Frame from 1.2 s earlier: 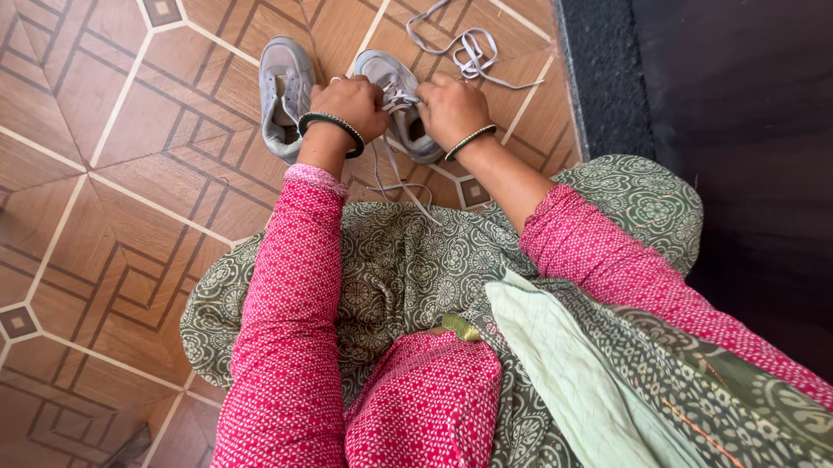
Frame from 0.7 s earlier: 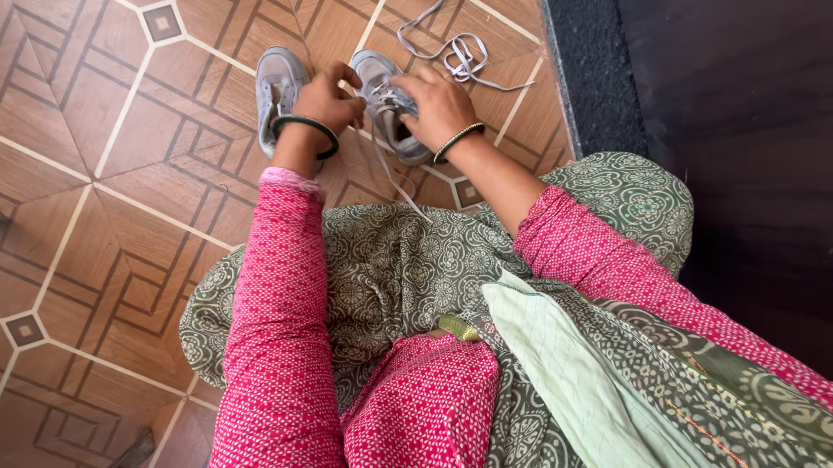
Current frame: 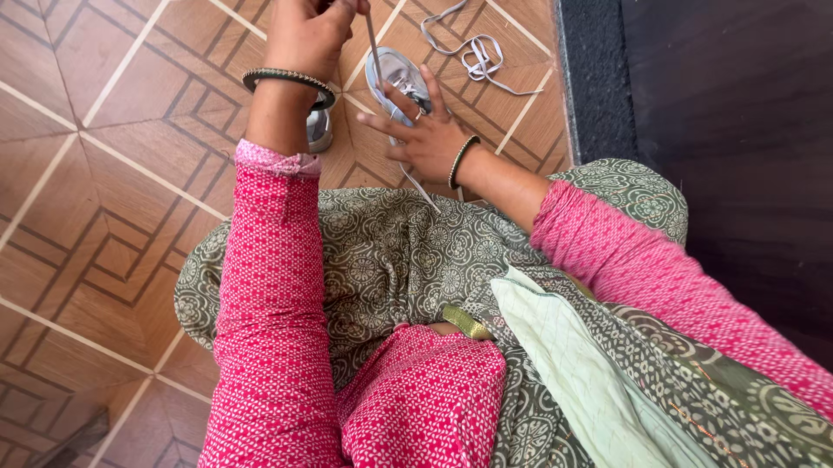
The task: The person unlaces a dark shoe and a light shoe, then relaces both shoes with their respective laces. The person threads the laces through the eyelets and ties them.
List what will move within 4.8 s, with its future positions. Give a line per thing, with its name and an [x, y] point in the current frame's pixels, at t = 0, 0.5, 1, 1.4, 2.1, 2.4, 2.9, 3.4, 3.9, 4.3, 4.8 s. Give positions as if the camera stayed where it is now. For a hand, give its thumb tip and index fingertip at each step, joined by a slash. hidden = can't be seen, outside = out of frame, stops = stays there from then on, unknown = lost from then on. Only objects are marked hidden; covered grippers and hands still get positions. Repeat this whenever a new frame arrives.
grey sneaker: [402, 99] [397, 113] [434, 91] [440, 88] [436, 86] [436, 86] [436, 85] [423, 84] [398, 66] [417, 67] [415, 70]
pale flat shoelace: [379, 75] [418, 105] [406, 79] [409, 88] [408, 88] [408, 88] [410, 85] [409, 85] [386, 66] [386, 51] [401, 75]
left hand: outside/[363, 5] [348, 74]/[345, 50] [396, 102]/[385, 100] [409, 106]/[396, 98] [414, 113]/[403, 101] [415, 113]/[403, 101] [413, 115]/[406, 98] [409, 95]/[405, 96] [374, 66]/[375, 63] outside [368, 82]/[363, 59]
right hand: [398, 158]/[395, 158] [458, 66]/[458, 100] [438, 73]/[433, 74] [423, 96]/[427, 89] [430, 96]/[427, 80] [427, 97]/[428, 81] [426, 94]/[425, 76] [413, 134]/[416, 80] [412, 116]/[434, 66] [423, 116]/[455, 72] [424, 127]/[451, 64]

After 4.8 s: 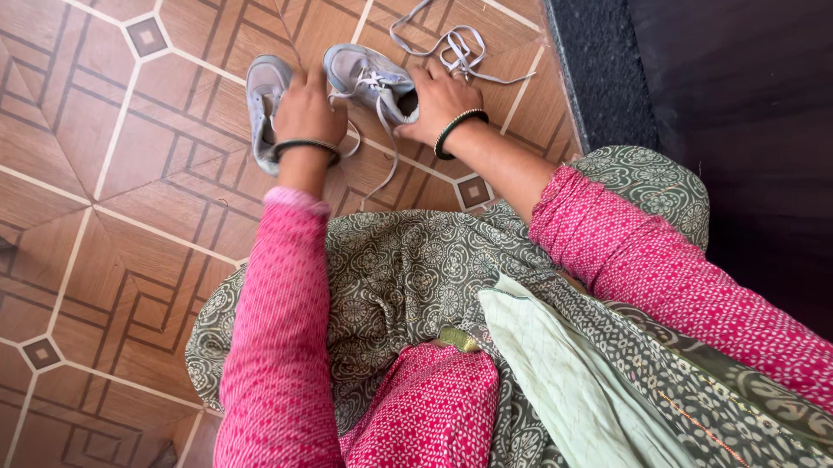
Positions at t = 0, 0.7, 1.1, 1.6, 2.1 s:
pale flat shoelace: [368, 91] [370, 87] [373, 79] [356, 77] [387, 93]
left hand: [337, 105]/[328, 83] [345, 95]/[341, 78] [363, 87]/[350, 81] [192, 42]/outside [375, 57]/[366, 63]
right hand: [400, 139]/[416, 70] [404, 133]/[401, 70] [402, 132]/[402, 72] [406, 104]/[398, 68] [406, 89]/[404, 78]

